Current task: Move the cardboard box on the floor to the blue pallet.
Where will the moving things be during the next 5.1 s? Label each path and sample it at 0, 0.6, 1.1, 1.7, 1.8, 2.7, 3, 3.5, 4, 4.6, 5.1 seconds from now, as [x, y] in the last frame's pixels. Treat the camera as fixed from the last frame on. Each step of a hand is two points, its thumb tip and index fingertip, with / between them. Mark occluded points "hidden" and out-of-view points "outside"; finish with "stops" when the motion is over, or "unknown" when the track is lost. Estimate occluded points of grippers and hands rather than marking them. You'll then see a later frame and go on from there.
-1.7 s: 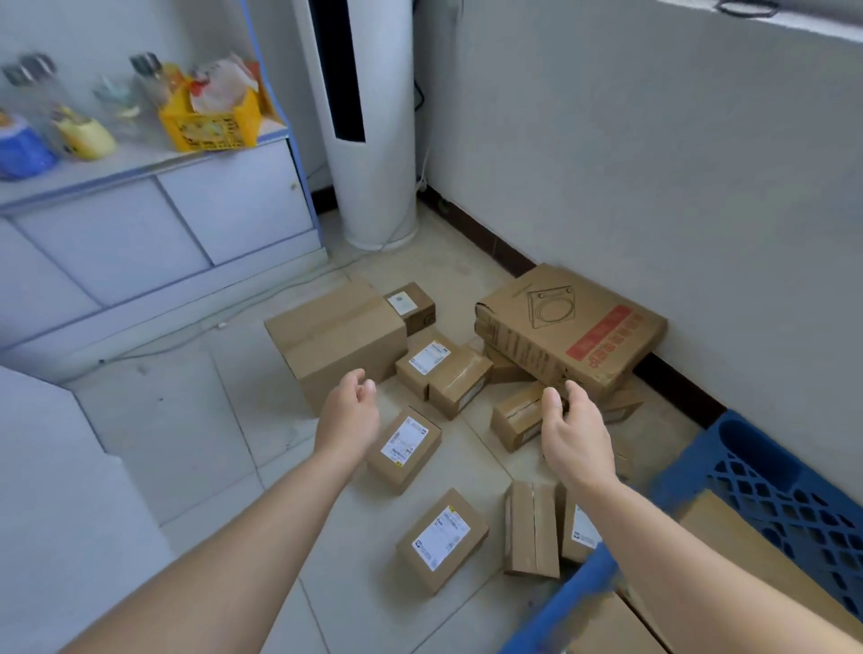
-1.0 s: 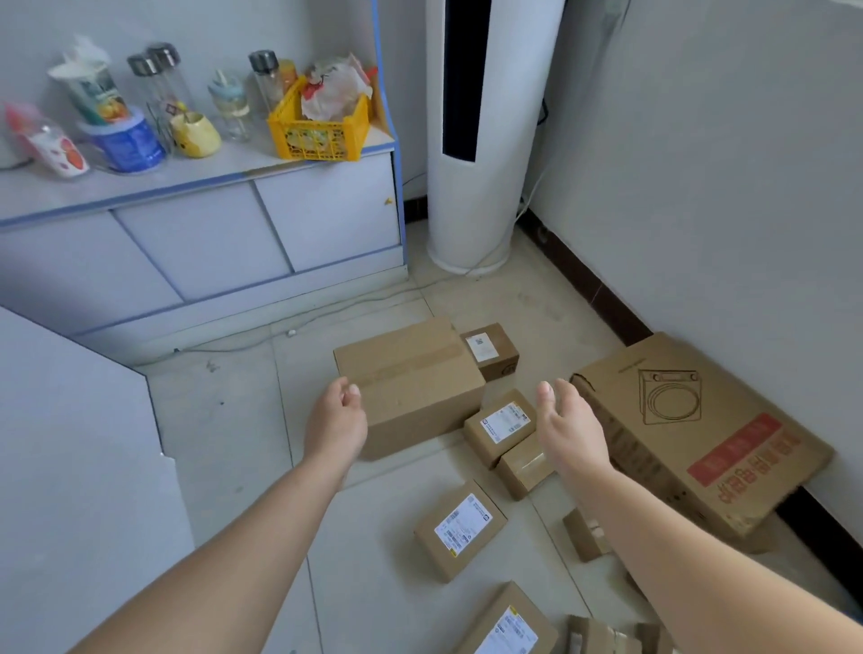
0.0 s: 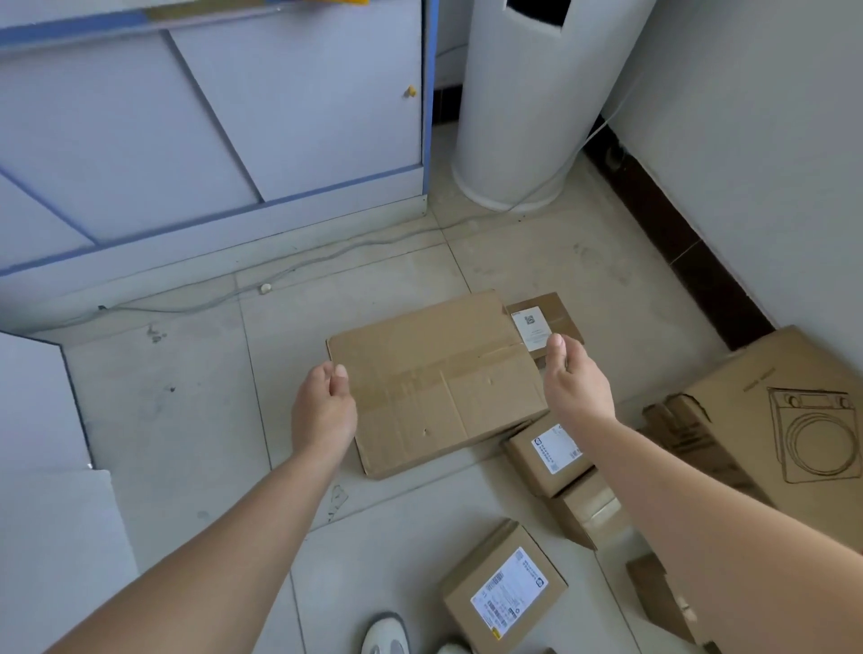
large plain taped cardboard box: [437, 382] [430, 379] [427, 390] [449, 425] [463, 437] outside hidden hidden hidden hidden hidden
left hand: [333, 363]/[331, 373] [348, 389]/[320, 382] [335, 396]/[311, 380] [286, 412]/[254, 365] [283, 421]/[250, 367] outside unknown
right hand: [558, 334]/[548, 349] [516, 343]/[527, 330] [515, 358]/[529, 338] [624, 385]/[638, 350] [665, 405]/[680, 365] unknown

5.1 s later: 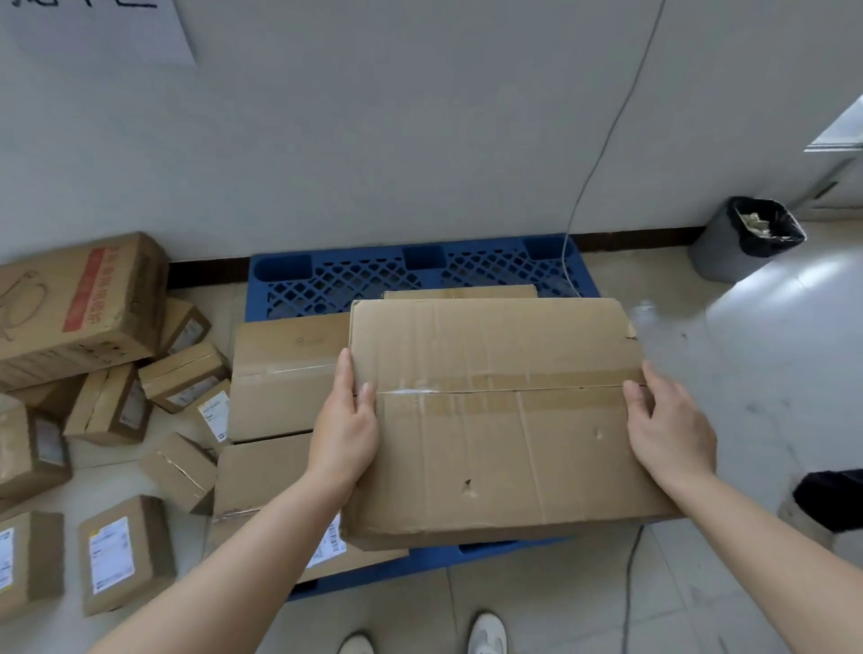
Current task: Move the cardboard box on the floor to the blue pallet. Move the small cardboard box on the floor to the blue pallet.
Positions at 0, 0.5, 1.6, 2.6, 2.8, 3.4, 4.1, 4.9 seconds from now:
large plain taped cardboard box: [499, 415] [509, 452] [476, 486] [472, 485] [478, 482] [478, 482] [478, 482] hidden
left hand: [366, 378]/[343, 341] [425, 431]/[402, 397] [417, 469]/[399, 442] [409, 470]/[385, 442] [390, 467]/[361, 440] [262, 435]/[228, 415] outside outside
right hand: [634, 381]/[648, 361] [653, 414]/[664, 393] [571, 446]/[581, 430] [539, 449]/[555, 426] [523, 429]/[535, 407] [402, 379]/[416, 355] [116, 387]/[147, 352] outside

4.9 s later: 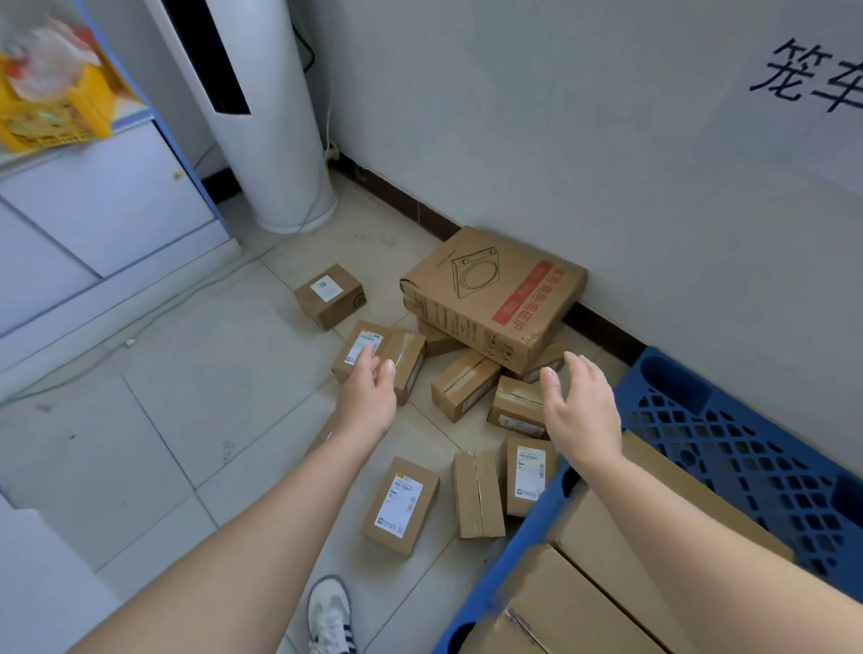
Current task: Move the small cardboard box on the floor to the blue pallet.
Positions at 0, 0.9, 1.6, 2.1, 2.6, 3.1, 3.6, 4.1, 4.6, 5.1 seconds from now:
induction cooker box with red stripe: [495, 293] [495, 293] [495, 293] [495, 293] [487, 291] [469, 288] [467, 312] [461, 319] [482, 299] [518, 294]
left hand: [384, 357]/[371, 337] [395, 240]/[389, 237] [463, 242]/[453, 241] [458, 235]/[448, 236] [460, 294]/[453, 304] [454, 313]/[433, 319] [430, 317]/[410, 306] [408, 310]/[400, 305] [411, 279]/[407, 274] [423, 264]/[425, 255]
right hand: [547, 367]/[569, 349] [511, 256]/[536, 254] [561, 262]/[576, 263] [550, 237]/[566, 241] [529, 305]/[549, 306] [476, 335]/[482, 331] [522, 288]/[540, 281] [518, 302]/[530, 297] [547, 298]/[564, 295] [608, 319]/[632, 317]

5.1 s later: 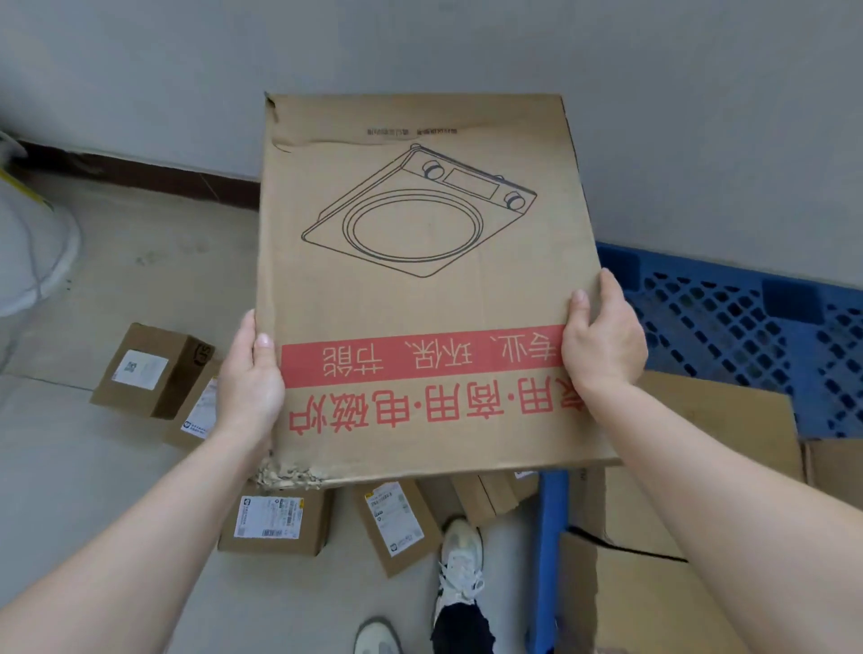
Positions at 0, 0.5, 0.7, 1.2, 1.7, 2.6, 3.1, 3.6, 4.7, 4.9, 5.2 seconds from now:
induction cooker box with red stripe: [425, 286] [522, 328] [569, 358] [656, 444] [647, 516] [615, 523] [597, 516] [720, 511] stops
left hand: [255, 332]/[248, 307] [355, 417]/[355, 372] [456, 480]/[444, 431] outside/[653, 598] outside outside outside/[650, 653] outside/[628, 630] [318, 530]/[299, 508] [333, 520]/[316, 504] [367, 521]/[359, 510]
right hand: [584, 288]/[608, 265] [816, 421]/[847, 399] outside outside outside outside outside outside [445, 488]/[462, 453] [427, 486]/[440, 460] [414, 496]/[420, 487]

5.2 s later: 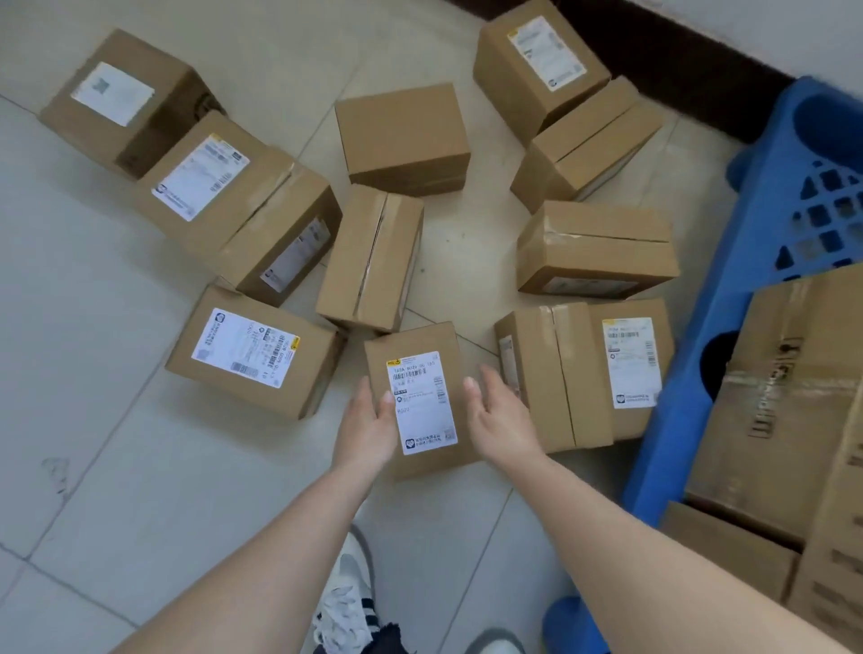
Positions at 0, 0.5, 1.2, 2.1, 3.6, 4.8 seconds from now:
small cardboard box with shipping label: [421, 401] [418, 397] outside hidden outside hidden

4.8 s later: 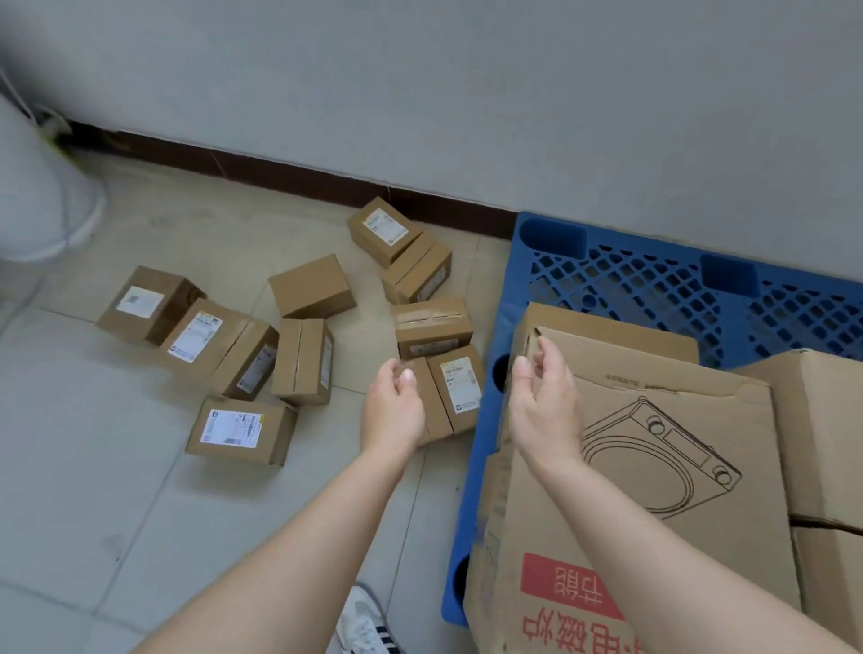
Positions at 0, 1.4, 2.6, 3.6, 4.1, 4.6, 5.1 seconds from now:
small cardboard box with shipping label: [426, 401] [396, 407] [372, 385] outside outside outside outside
left hand: [402, 366]/[393, 351] [364, 422]/[365, 418] [333, 400]/[321, 375] outside outside outside outside
right hand: [522, 354]/[541, 328] [386, 416]/[405, 379] [415, 384]/[422, 354] outside outside outside outside

